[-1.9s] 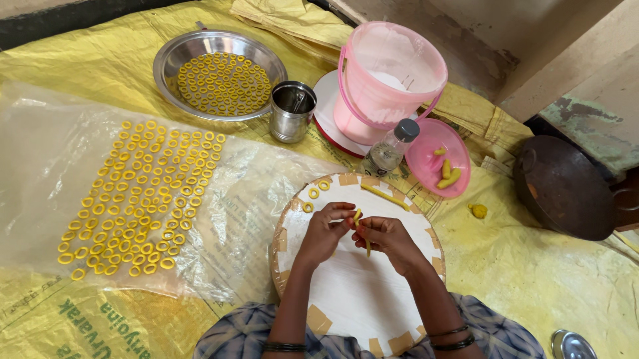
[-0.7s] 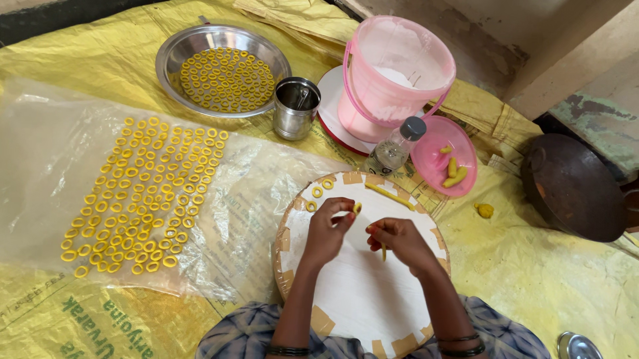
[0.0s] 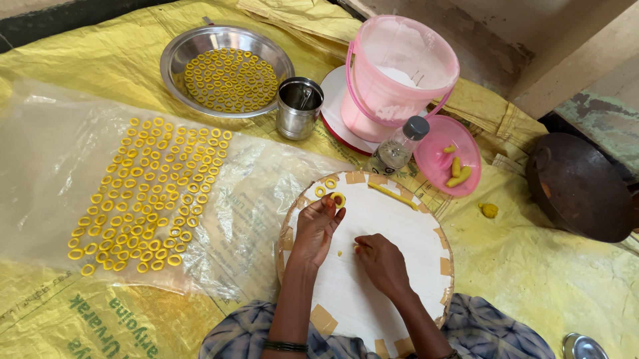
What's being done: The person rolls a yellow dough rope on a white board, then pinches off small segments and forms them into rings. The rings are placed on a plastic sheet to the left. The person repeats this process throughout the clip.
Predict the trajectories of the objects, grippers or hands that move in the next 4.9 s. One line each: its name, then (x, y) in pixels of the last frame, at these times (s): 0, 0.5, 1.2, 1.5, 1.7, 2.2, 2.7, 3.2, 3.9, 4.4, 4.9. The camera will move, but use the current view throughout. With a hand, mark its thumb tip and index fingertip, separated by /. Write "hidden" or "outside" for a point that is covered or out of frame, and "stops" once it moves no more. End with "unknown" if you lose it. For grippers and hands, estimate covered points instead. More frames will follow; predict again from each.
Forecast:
small yellow dough ring: (338, 199) (338, 200) (364, 209) (355, 190) (343, 178) stops
short yellow dough piece: (368, 248) (356, 248) (370, 252) (370, 252) (370, 252) (370, 250) (381, 242) (381, 229) (371, 226) (373, 223) (368, 222)
left hand: (337, 202)/(335, 205) (333, 197)/(337, 197) (337, 199)/(345, 203) (313, 195)/(320, 193) (309, 195)/(316, 193) (311, 194)/(316, 191) (363, 222)/(366, 222) (373, 226)/(380, 232) (371, 217)/(377, 218) (373, 224)/(378, 218) (368, 217)/(374, 216)
right hand: (359, 250)/(359, 242) (360, 246)/(359, 236) (358, 218)/(360, 201) (351, 197)/(351, 178) (343, 186)/(337, 168) (373, 242)/(376, 235) (389, 247)/(390, 240) (391, 234)/(386, 225) (371, 237)/(374, 227) (376, 232)/(380, 221) (378, 230)/(382, 224)

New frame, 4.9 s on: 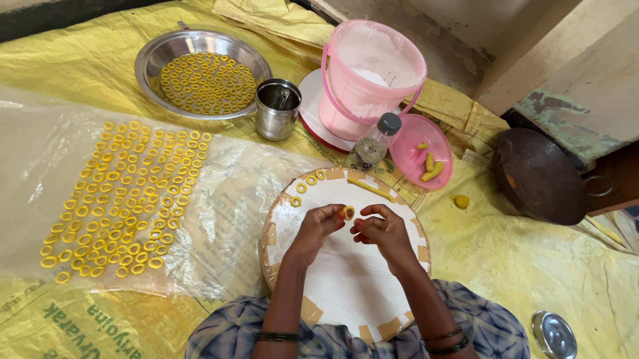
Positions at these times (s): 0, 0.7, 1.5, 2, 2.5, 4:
short yellow dough piece: (347, 212) (333, 200) (326, 202) (321, 202) (324, 202) (321, 198)
left hand: (348, 209)/(354, 208) (333, 204)/(337, 196) (317, 199)/(325, 199) (315, 202)/(320, 198) (319, 200)/(323, 198) (315, 200)/(317, 195)
right hand: (358, 222)/(361, 216) (336, 218)/(339, 212) stops

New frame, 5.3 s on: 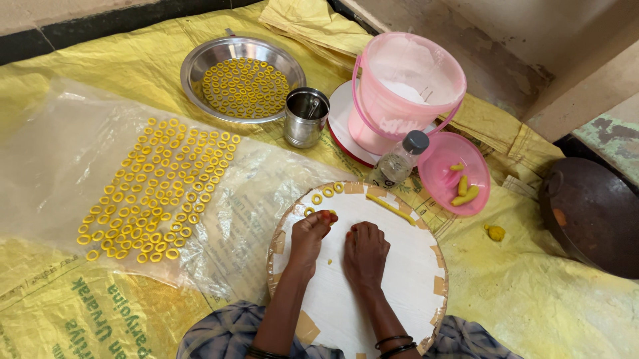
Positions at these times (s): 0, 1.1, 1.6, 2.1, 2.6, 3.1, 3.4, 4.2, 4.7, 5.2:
short yellow dough piece: (330, 214) (354, 192) (358, 189) stops
long yellow dough rope: (391, 208) (391, 208) (386, 205) (387, 254) (390, 271) (393, 272) (389, 269) (375, 259) (372, 275) (372, 242)
left hand: (331, 207)/(339, 211) (310, 204)/(309, 198) (299, 202)/(299, 194) (323, 234)/(323, 229) (343, 262)/(343, 260) (350, 249)/(351, 243) (300, 221)/(295, 218) (313, 226)/(311, 225) (317, 206)/(313, 215) (320, 211)/(310, 219)
right hand: (350, 234)/(352, 230) (355, 197)/(354, 186) (381, 207)/(387, 189) (382, 253)/(384, 246) (379, 258)/(382, 252) (381, 260)/(383, 253) (380, 260)/(382, 253) (353, 240)/(356, 220) (332, 287)/(350, 254) (344, 203)/(361, 182)

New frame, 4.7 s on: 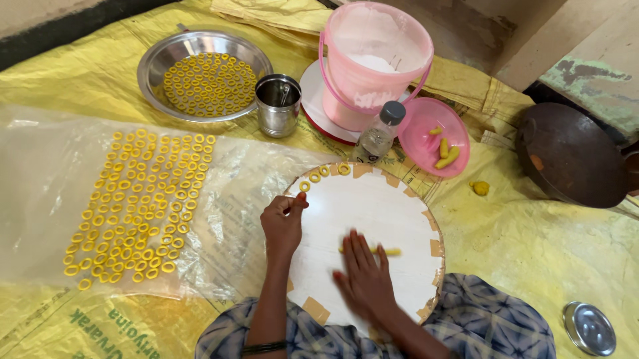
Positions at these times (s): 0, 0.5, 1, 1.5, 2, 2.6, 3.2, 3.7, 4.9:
long yellow dough rope: (370, 250) (366, 219) (371, 264) (366, 237) (368, 248) stops
left hand: (305, 193)/(304, 202) (310, 198)/(301, 207) (280, 198)/(280, 197) (279, 192)/(279, 194) (297, 185)/(297, 184) (382, 323)/(386, 315) (413, 353)/(368, 347) outside (301, 315)/(275, 308)
right hand: (335, 268)/(346, 234) (332, 186)/(345, 161) (341, 270)/(344, 243) (326, 202)/(332, 174) (326, 225)/(335, 197) (463, 245)/(472, 231) (422, 280)/(421, 273) (402, 347)/(408, 335) (425, 283)/(424, 284)

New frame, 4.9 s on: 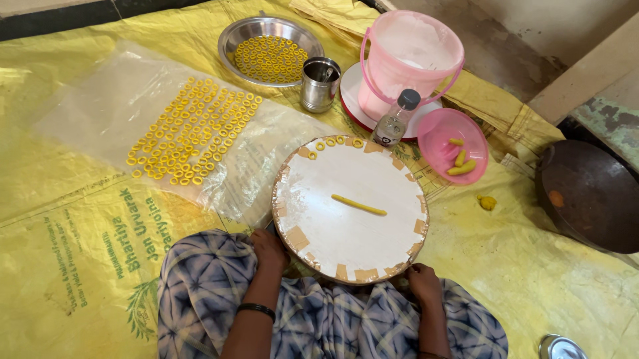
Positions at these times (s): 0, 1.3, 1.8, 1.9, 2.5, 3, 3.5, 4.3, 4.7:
long yellow dough rope: (358, 205) (358, 205) (358, 205) (358, 205) (358, 205) (362, 200) (361, 210) (359, 192) (355, 226)
left hand: (287, 249)/(269, 238) (292, 238)/(252, 220) (291, 242)/(257, 228) (288, 239)/(257, 227) (267, 174)/(263, 177) (332, 166)/(325, 152) (321, 161)/(322, 154) (315, 156)/(321, 152) (318, 160)/(324, 154)
right hand: (403, 259)/(404, 264) (402, 260)/(402, 266) (406, 257)/(405, 262) (409, 257)/(409, 260) (401, 230)/(405, 221) (330, 168)/(344, 146) (328, 189)/(343, 168) (327, 155)/(340, 137) (318, 221)/(326, 197)

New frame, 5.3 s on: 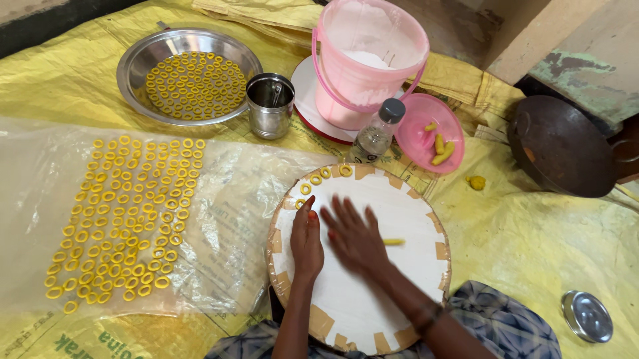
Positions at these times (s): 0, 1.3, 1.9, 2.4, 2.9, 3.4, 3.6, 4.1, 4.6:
long yellow dough rope: (367, 242) (373, 271) (361, 227) (372, 262) (365, 240) (372, 257) (362, 226) (376, 271) (367, 224)
right hand: (326, 231)/(319, 203) (366, 284)/(365, 250) (348, 197)/(350, 171) (374, 263)/(366, 234) (360, 219)/(358, 192) (375, 254)/(376, 223) (353, 198)/(356, 171) (382, 286)/(381, 251) (357, 193)/(358, 167)

